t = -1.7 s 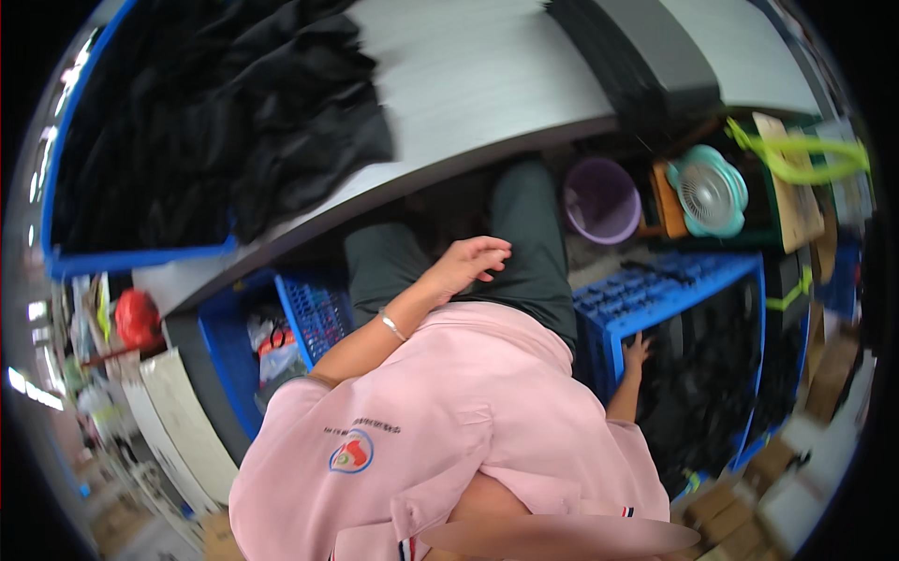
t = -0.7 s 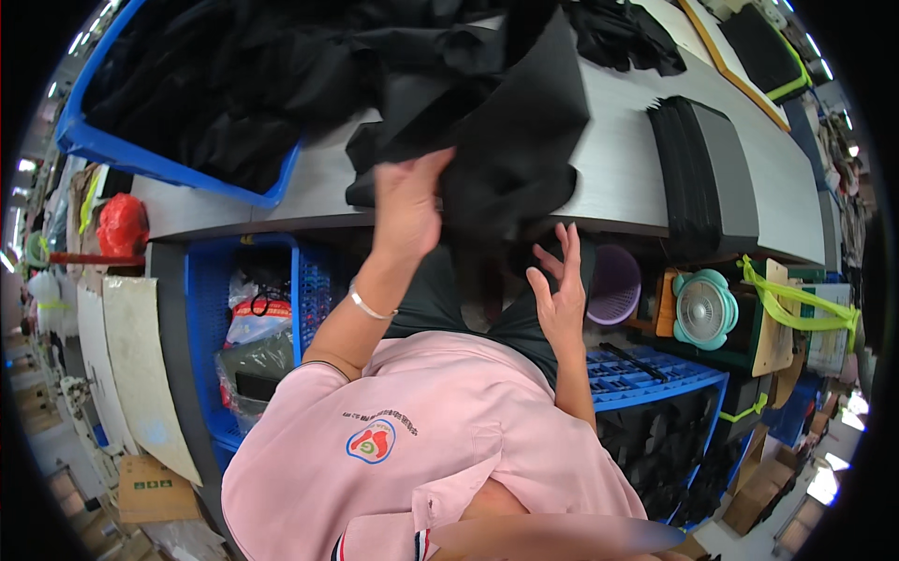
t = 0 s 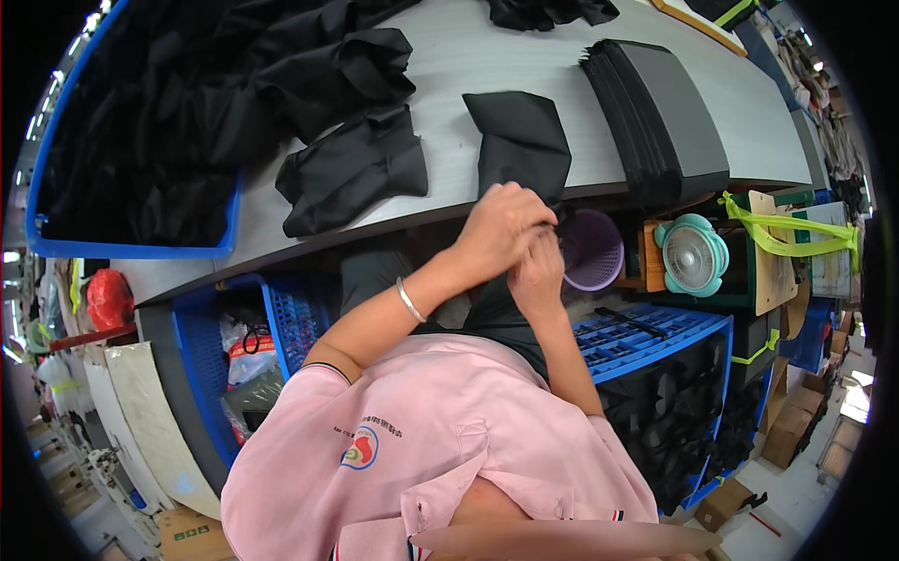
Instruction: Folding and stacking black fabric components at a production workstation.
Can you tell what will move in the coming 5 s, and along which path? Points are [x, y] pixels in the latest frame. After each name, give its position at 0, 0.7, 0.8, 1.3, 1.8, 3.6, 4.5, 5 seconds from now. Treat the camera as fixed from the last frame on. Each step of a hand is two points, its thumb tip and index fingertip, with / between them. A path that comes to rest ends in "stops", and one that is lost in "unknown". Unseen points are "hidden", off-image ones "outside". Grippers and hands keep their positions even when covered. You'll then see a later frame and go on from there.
black fabric sleeve with loop: [523, 157] [542, 249] [543, 231] [514, 221] [516, 275] [476, 235] [482, 231] [496, 129]
left hand: [541, 232]/[544, 224] [550, 340]/[551, 337] [528, 257]/[527, 252] [493, 129]/[495, 131] [496, 207]/[510, 220] [484, 272]/[491, 230] [446, 226]/[470, 218] [474, 204]/[481, 191]
right hand: [511, 244]/[514, 229] [544, 237]/[540, 227] [537, 186]/[528, 179] [546, 305]/[541, 278] [554, 239]/[557, 242] [556, 248]/[587, 215] [540, 276]/[553, 269] [590, 150]/[606, 133]

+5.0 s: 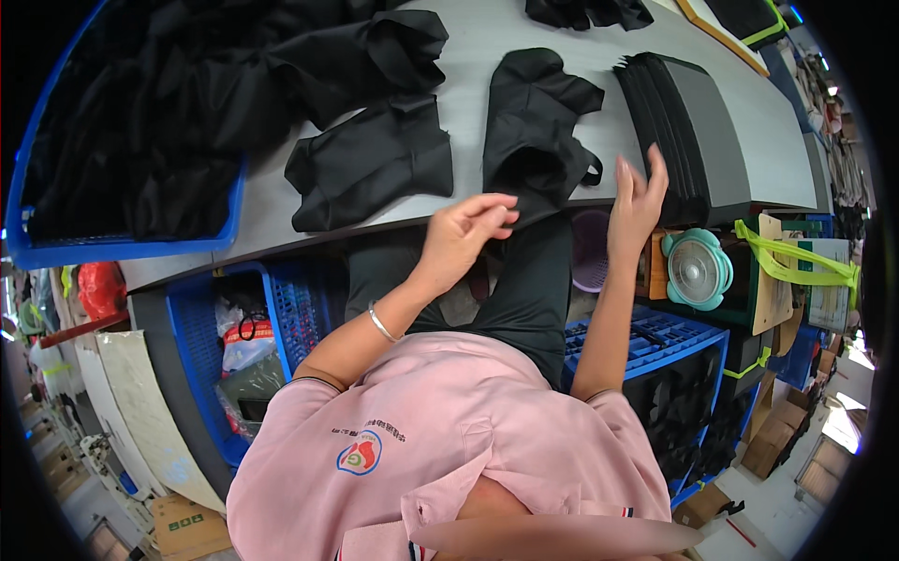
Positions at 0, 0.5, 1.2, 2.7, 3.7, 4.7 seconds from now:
black fabric sleeve with loop: [534, 133] [562, 143] [534, 134] [536, 106] [524, 94] [543, 99]
stiff black insert panel: [709, 133] [709, 133] [709, 133] [710, 127] [538, 243] [536, 209]
left hand: [505, 212]/[512, 196] [532, 142]/[547, 143] [487, 138]/[478, 124] [531, 108]/[522, 80] [552, 261]/[573, 239] [510, 163]/[541, 143]
right hand: [626, 168]/[642, 152] [611, 190]/[583, 167] [586, 182]/[594, 177] [695, 160]/[718, 150] [561, 298]/[558, 298] [551, 252]/[558, 217]

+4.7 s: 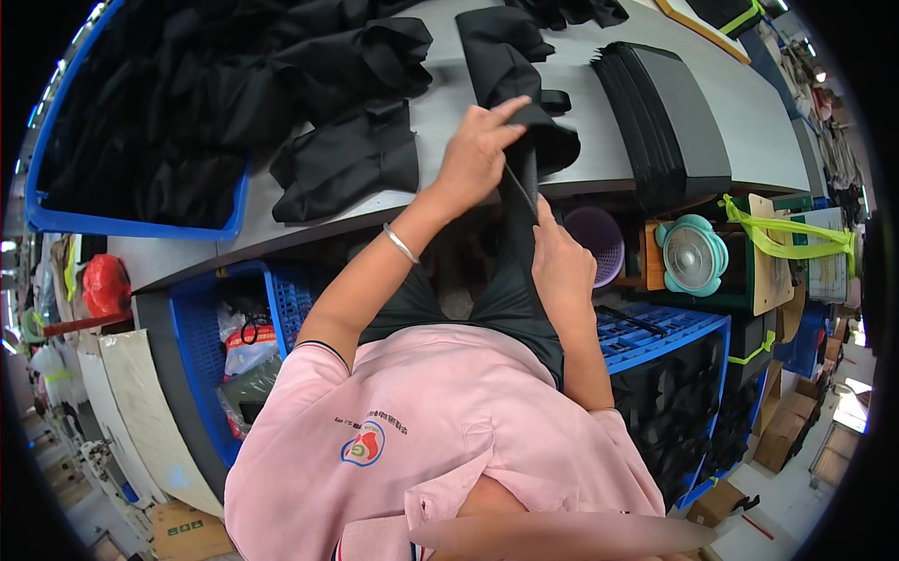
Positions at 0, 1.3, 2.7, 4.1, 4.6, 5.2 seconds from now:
black fabric sleeve with loop: [517, 87] [552, 167] [522, 156] [514, 201] [535, 281] [647, 441]
stiff black insert panel: [523, 196] [545, 256] hidden hidden hidden hidden
left hand: [493, 150]/[520, 129] [505, 243]/[527, 192] [455, 220]/[463, 198] [468, 213]/[473, 202] [500, 236]/[526, 243] [488, 280]/[500, 274]
right hand: [538, 232]/[542, 198] [578, 197]/[563, 180] [517, 199]/[524, 179] [487, 269]/[492, 264] [586, 281]/[578, 276] [654, 432]/[675, 443]

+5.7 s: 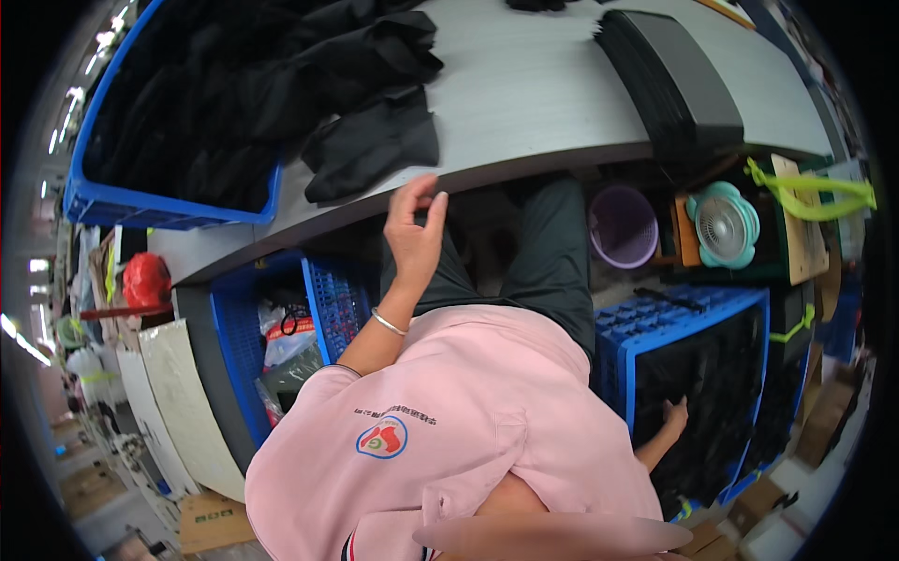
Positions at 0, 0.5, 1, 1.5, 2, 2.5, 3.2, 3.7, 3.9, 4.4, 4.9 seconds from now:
black fabric sleeve with loop: [371, 144] [415, 124] [503, 105] [536, 121] [570, 185] [599, 146] [495, 159] [549, 184] [521, 199] [533, 238] [523, 219]
left hand: [443, 201]/[437, 181] [382, 159]/[379, 146] [495, 121]/[462, 86] [565, 177]/[568, 167] [563, 179]/[534, 111] [559, 207]/[562, 204] [462, 75]/[469, 81] [541, 157]/[541, 155] [514, 140]/[515, 140] [527, 216]/[548, 221] [574, 201]/[582, 174]
right hand: [664, 401]/[685, 392] [561, 213]/[563, 189] [554, 236]/[555, 220] [520, 188]/[518, 168] [548, 107]/[534, 98] [593, 86]/[584, 84] [536, 257]/[525, 246] [578, 177]/[584, 150] [556, 187]/[547, 179] [524, 167]/[522, 176] [482, 255]/[476, 238]

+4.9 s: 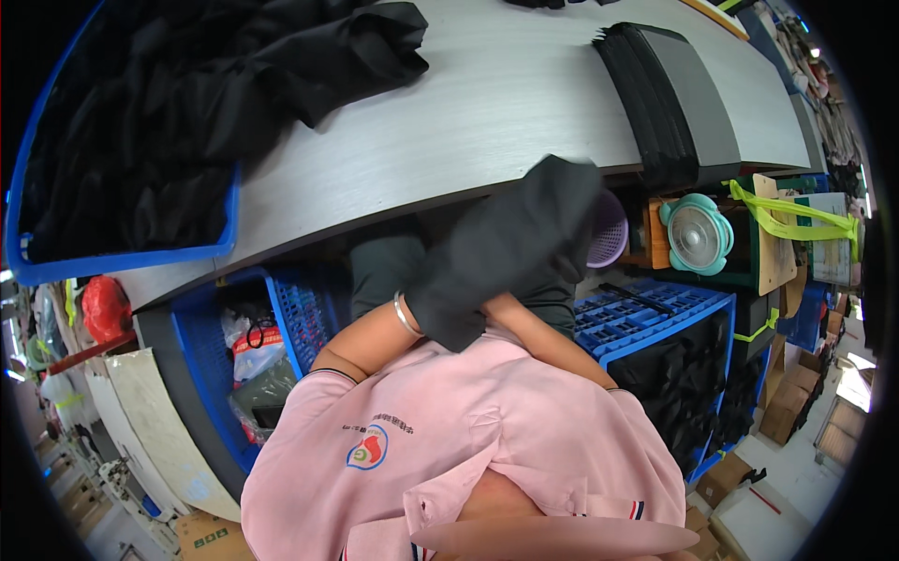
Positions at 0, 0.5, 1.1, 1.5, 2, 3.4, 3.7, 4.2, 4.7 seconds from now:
black fabric sleeve with loop: [506, 250] [462, 246] [467, 226] [486, 237] [489, 133] [523, 94] stops
stiff black insert panel: [690, 93] [690, 93] [690, 93] [690, 93] [690, 93] [690, 93] [686, 87] [604, 107] [500, 223]
left hand: [566, 242]/[574, 211] [498, 235]/[504, 194] [496, 208]/[521, 169] [515, 234]/[526, 199] [477, 173]/[487, 164] [459, 127]/[455, 116] [484, 143]/[463, 108] [541, 216]/[546, 161] [514, 217]/[531, 197]
right hand: [455, 276]/[447, 257] [532, 235]/[526, 235] [554, 210]/[584, 166] [558, 207]/[554, 187] [597, 112]/[590, 109] [566, 154]/[574, 135] [678, 111]/[701, 104] [613, 190]/[619, 189] [537, 268]/[557, 249]

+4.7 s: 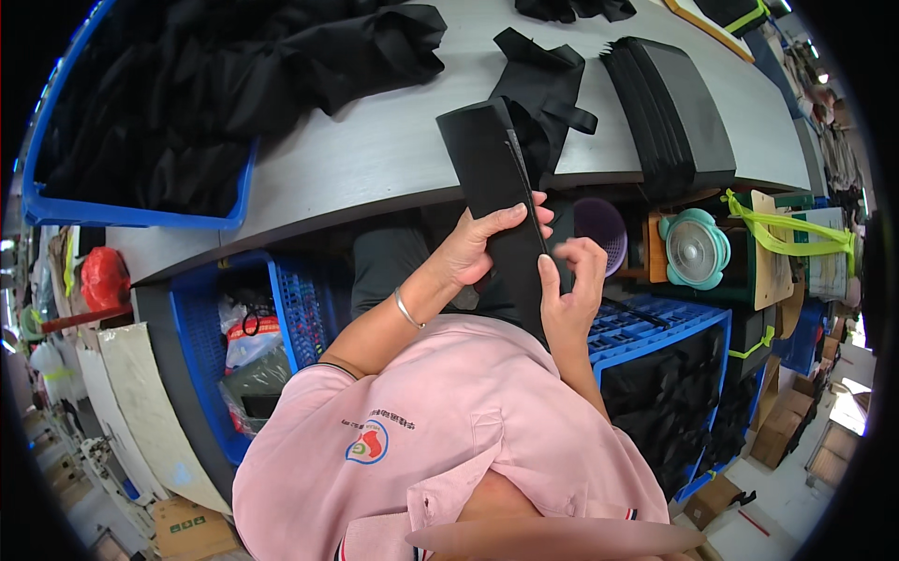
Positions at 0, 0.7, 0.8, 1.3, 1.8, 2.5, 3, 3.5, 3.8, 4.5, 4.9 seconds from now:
black fabric sleeve with loop: [541, 98] [547, 97] [551, 99] [569, 162] [579, 153] [567, 158] [581, 148] [547, 134] [552, 124] [528, 153] [532, 163]
stiff black insert panel: [506, 217] [533, 217] [550, 218] [548, 229] [545, 239] [554, 246] hidden hidden hidden hidden hidden
left hand: [520, 208]/[537, 193] [482, 152]/[497, 127] [487, 157]/[506, 132] [552, 250]/[570, 246] [527, 227]/[524, 164] [536, 237]/[561, 195] [522, 226]/[540, 181] [477, 205]/[486, 184] [506, 217]/[512, 218] [481, 225]/[481, 221] [518, 158]/[538, 118]
right hand: [539, 261]/[559, 244] [549, 255]/[541, 236] [563, 255]/[563, 234] [548, 232]/[552, 220] [580, 181]/[581, 167] [581, 189]/[561, 178] [573, 178]/[564, 164] [515, 186]/[514, 176] [503, 194]/[507, 175] [484, 209]/[487, 192] [494, 242]/[502, 214]

